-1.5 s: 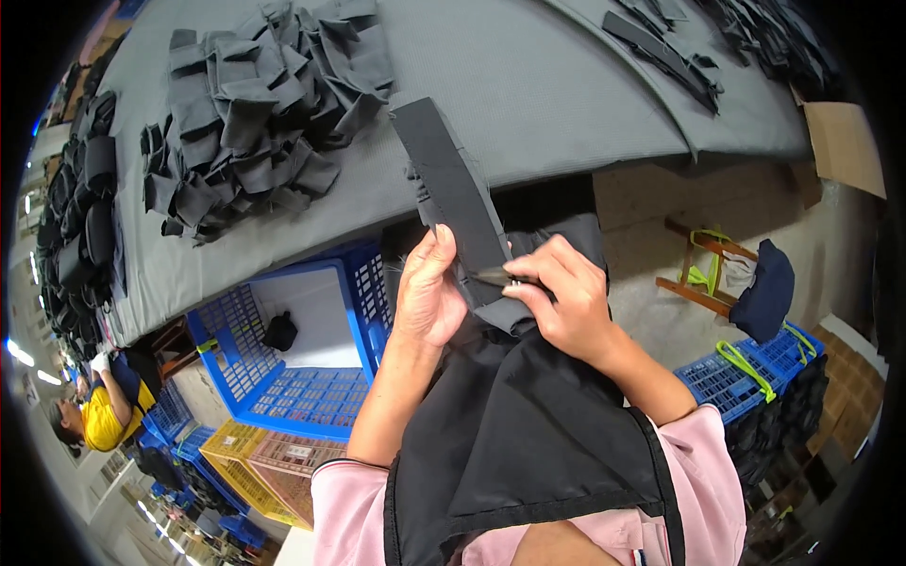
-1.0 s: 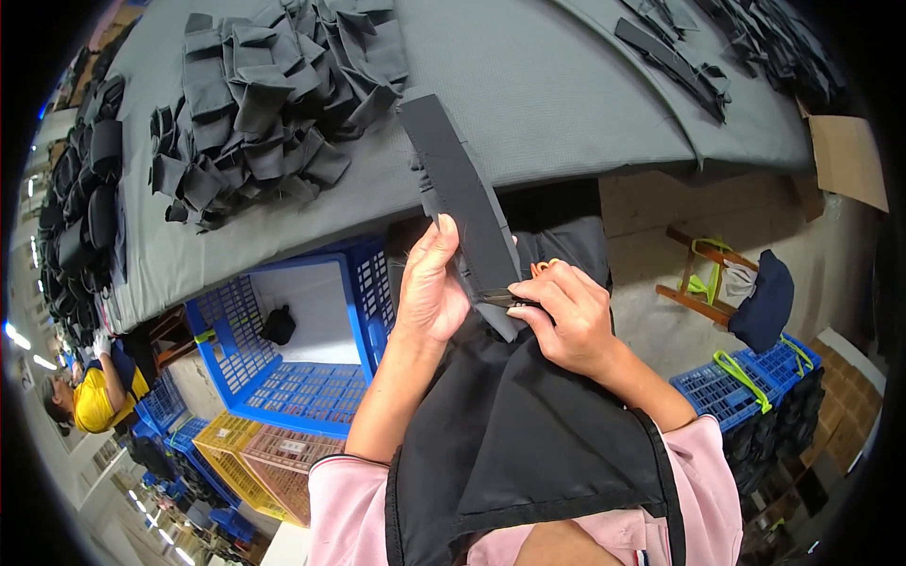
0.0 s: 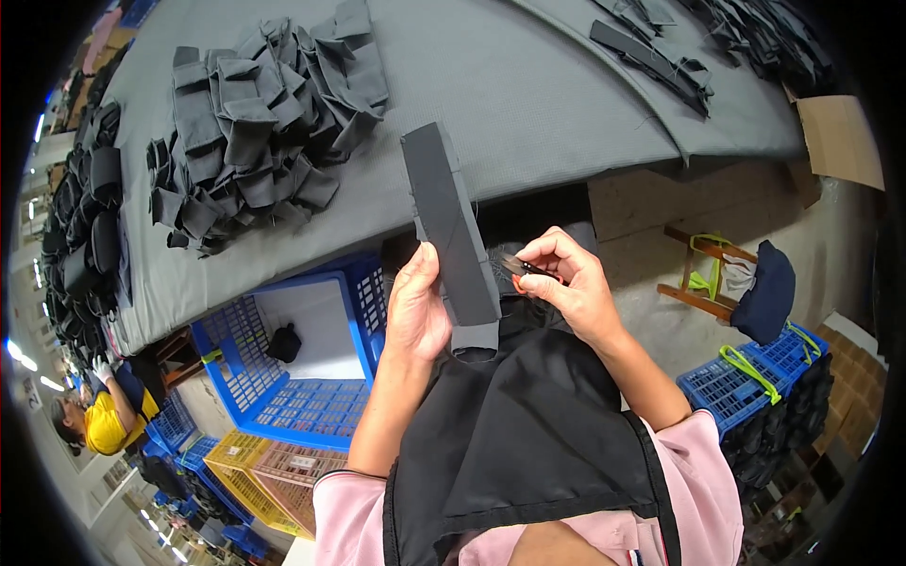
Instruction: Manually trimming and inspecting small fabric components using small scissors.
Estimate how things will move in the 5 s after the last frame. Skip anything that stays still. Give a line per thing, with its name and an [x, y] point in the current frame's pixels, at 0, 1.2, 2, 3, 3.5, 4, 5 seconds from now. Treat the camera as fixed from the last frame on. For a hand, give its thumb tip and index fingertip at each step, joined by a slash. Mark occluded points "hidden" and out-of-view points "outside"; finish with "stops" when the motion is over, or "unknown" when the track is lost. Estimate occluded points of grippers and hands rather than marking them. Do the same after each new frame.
gray and black fabric strip with loops: [452, 238] [462, 244] [465, 244] [473, 259] [476, 261] [479, 271] [452, 262]
small thread snips: [528, 270] [527, 280] [529, 278] [527, 243] [546, 238] [556, 240] [487, 310]
left hand: [417, 243]/[450, 234] [427, 246]/[457, 239] [430, 245]/[459, 234] [440, 262]/[470, 249] [442, 264]/[478, 255] [445, 269]/[481, 262] [454, 258]/[461, 281]
right hand: [521, 280]/[521, 260] [524, 290]/[521, 270] [527, 286]/[532, 266] [526, 253]/[531, 235] [542, 245]/[549, 225] [551, 243]/[559, 227] [488, 316]/[492, 295]

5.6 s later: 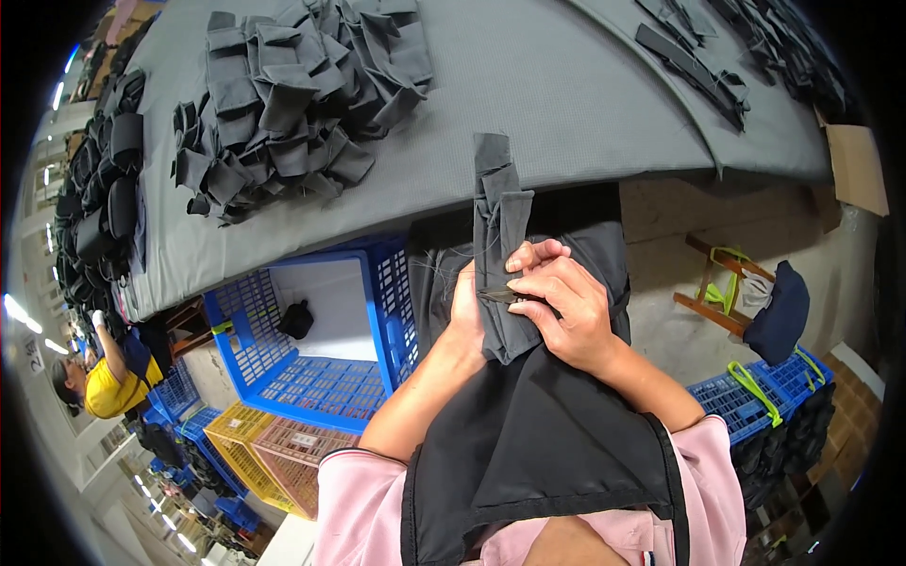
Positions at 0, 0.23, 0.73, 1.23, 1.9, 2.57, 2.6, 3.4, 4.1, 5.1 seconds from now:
gray and black fabric strip with loops: [500, 250] [503, 251] [507, 248] [493, 263] [513, 252] [533, 257] [533, 256] [536, 277] [539, 305] [534, 316]
small thread snips: [515, 297] [516, 296] [538, 296] [547, 297] [574, 235] [558, 239] [560, 238] [601, 205] [626, 233] [634, 249]
left hand: [502, 248]/[511, 270] [502, 247]/[513, 271] [499, 243]/[527, 256] [463, 229]/[503, 198] [514, 235]/[515, 211] [547, 258]/[537, 219] [547, 258]/[537, 220] [528, 215]/[554, 183] [546, 249]/[578, 231] [563, 270]/[576, 249]
right hand: [517, 303]/[521, 284] [517, 302]/[521, 285] [509, 307]/[524, 266] [516, 307]/[519, 282] [571, 244]/[578, 216] [561, 247]/[566, 226] [561, 247]/[566, 228] [607, 218]/[608, 187] [634, 248]/[630, 216] [637, 264]/[633, 234]

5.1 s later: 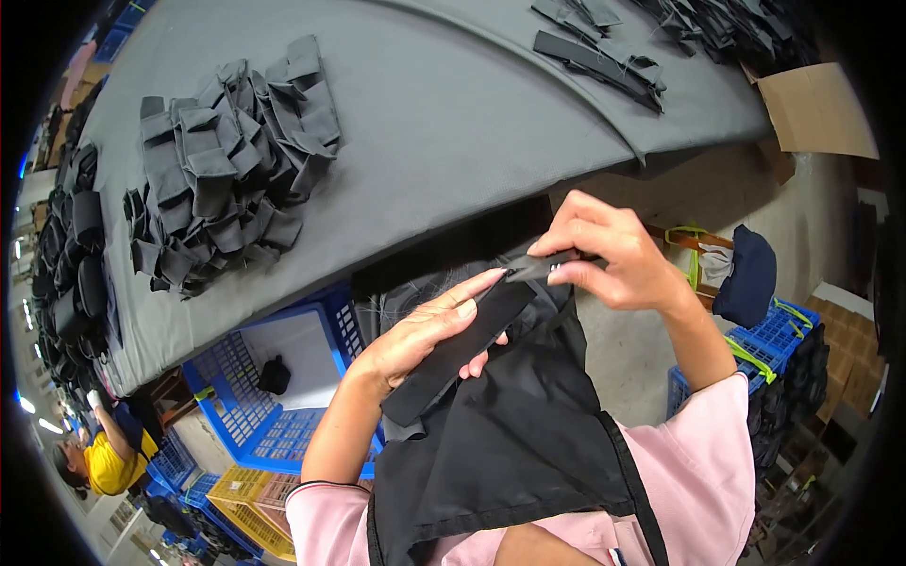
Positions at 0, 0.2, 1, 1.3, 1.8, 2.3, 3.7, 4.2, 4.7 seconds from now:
gray and black fabric strip with loops: [462, 347] [463, 346] [464, 343] [464, 345] [491, 284] [466, 299] stops
small thread snips: [545, 265] [541, 259] [532, 274] [544, 278] [548, 270] [513, 240] [509, 285] [489, 280] [502, 284]
left hand: [475, 301]/[496, 273] [482, 302]/[502, 273] [469, 295]/[500, 271] [474, 299]/[497, 269] [500, 299]/[484, 228] [479, 293]/[488, 273] [485, 315]/[469, 270] [488, 311]/[473, 265] [483, 298]/[469, 268]
right hand: [553, 278]/[540, 250] [552, 271]/[539, 244] [535, 276]/[523, 265] [538, 286]/[533, 269] [516, 276]/[527, 237] [487, 240]/[492, 236] [506, 287]/[503, 269] [489, 285]/[487, 266] [486, 290]/[495, 273]

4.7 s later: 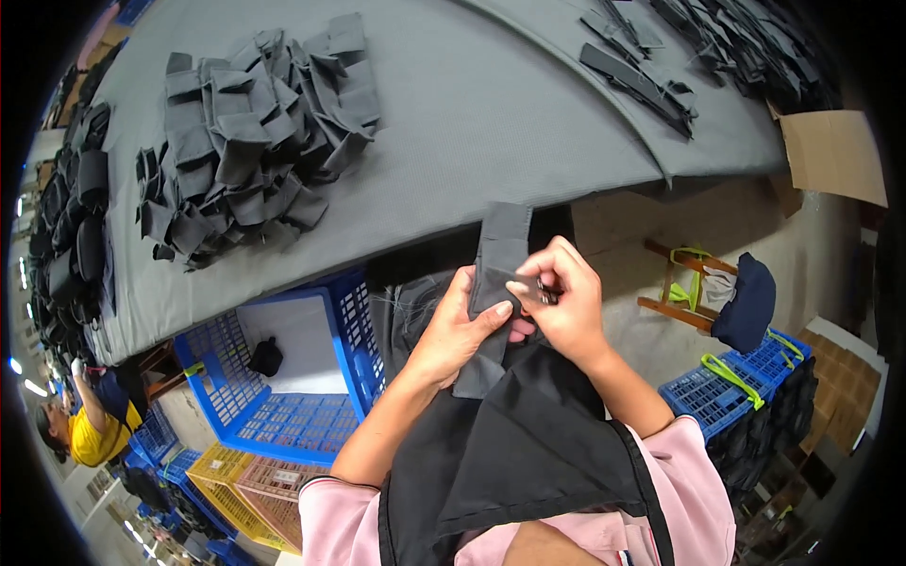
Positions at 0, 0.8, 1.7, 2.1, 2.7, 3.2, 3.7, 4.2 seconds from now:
gray and black fabric strip with loops: [494, 297] [486, 314] [489, 317] [478, 296] stops
small thread snips: [532, 287] [520, 300] [525, 315] [525, 314] [522, 317] [544, 285] [532, 276] [528, 277]
left hand: [512, 300]/[497, 268] [495, 316]/[500, 304] [499, 325]/[502, 314] [481, 296]/[489, 281] [476, 291]/[489, 281] [477, 305]/[484, 268] stops
right hand: [515, 292]/[526, 276] [518, 308]/[517, 283] [519, 324]/[518, 305] [531, 322]/[535, 299] [527, 325]/[534, 305] [541, 292]/[546, 272] [528, 281]/[535, 262] [531, 282]/[535, 264]

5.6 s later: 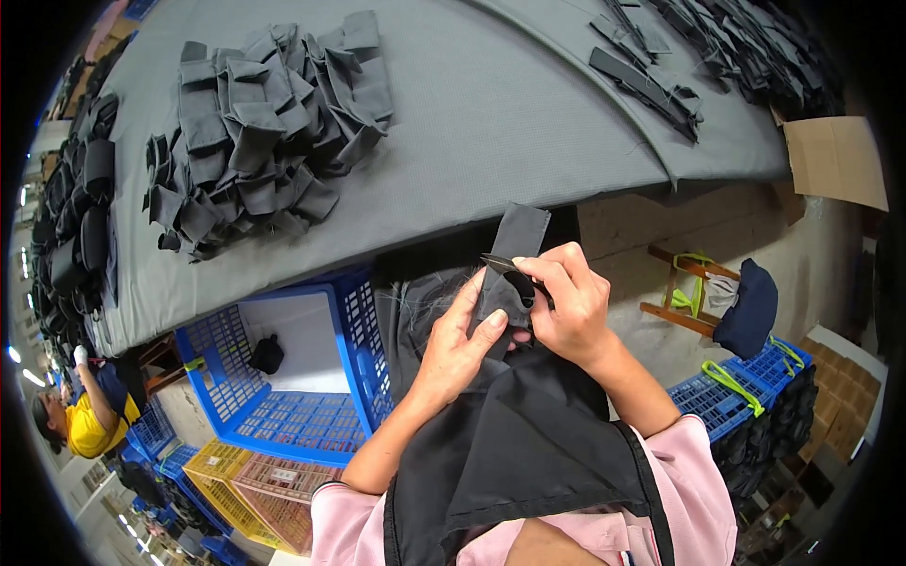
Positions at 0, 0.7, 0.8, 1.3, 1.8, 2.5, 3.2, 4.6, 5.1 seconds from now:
gray and black fabric strip with loops: [504, 294] [509, 299] [506, 296] [442, 242] [443, 241] [443, 236] [446, 237] [453, 245] [452, 244]
small thread snips: [518, 270] [524, 272] [525, 266] [526, 308] [511, 325] [509, 329] [497, 331] [510, 308] [520, 315]
left hand: [503, 312]/[491, 264] [508, 314]/[502, 269] [504, 308]/[502, 268] [428, 237]/[447, 228] [423, 224]/[447, 220] [422, 222]/[448, 216] [424, 221]/[450, 216] [442, 226]/[460, 218] [443, 232]/[461, 224]
right hand: [541, 279]/[523, 258] [539, 280]/[531, 262] [534, 273]/[529, 251] [523, 320]/[524, 296] [518, 332]/[514, 313] [514, 339]/[512, 321] [500, 340]/[502, 324] [518, 318]/[517, 295] [521, 322]/[524, 302]

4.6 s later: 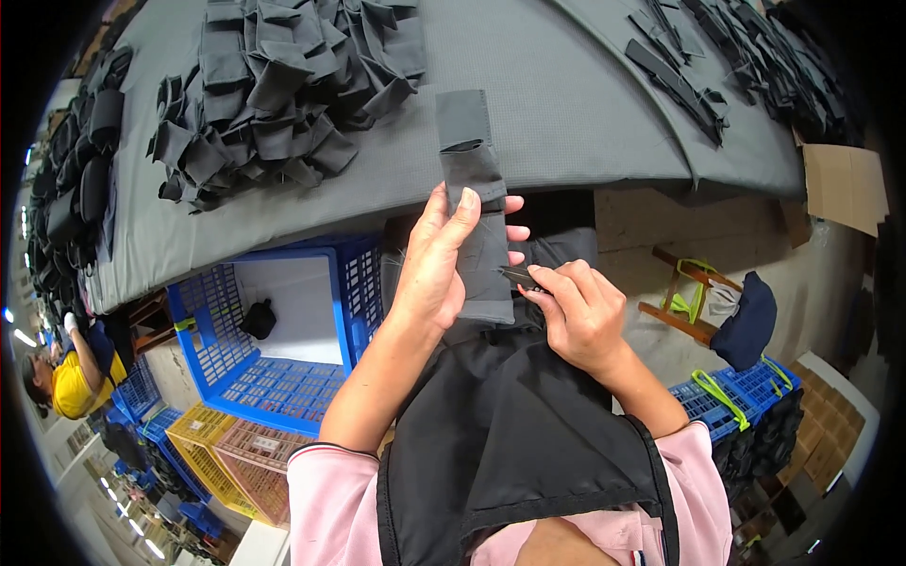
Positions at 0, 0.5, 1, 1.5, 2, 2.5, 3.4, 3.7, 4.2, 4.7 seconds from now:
gray and black fabric strip with loops: [477, 209] [477, 208] [485, 213] [505, 243] [516, 268] [496, 284] [502, 289] [507, 292] [508, 286] [527, 263]
small thread snips: [528, 282] [540, 289] [510, 291] [552, 281] [569, 214] [587, 252] [565, 286] [548, 281] [548, 271] [547, 332]
left hand: [470, 187]/[486, 183] [471, 193]/[487, 189] [478, 200]/[494, 197] [510, 272]/[486, 199] [531, 299]/[520, 265] [499, 265]/[485, 272] [526, 330]/[516, 263] [530, 331]/[522, 271] [534, 310]/[524, 267] [508, 184]/[523, 192]
right hand: [534, 294]/[538, 268] [538, 298]/[546, 276] [516, 298]/[522, 282] [551, 280]/[538, 233] [546, 203]/[549, 206] [552, 265]/[557, 238] [558, 292]/[570, 279] [544, 292]/[556, 271] [543, 277]/[560, 264] [539, 317]/[539, 296]

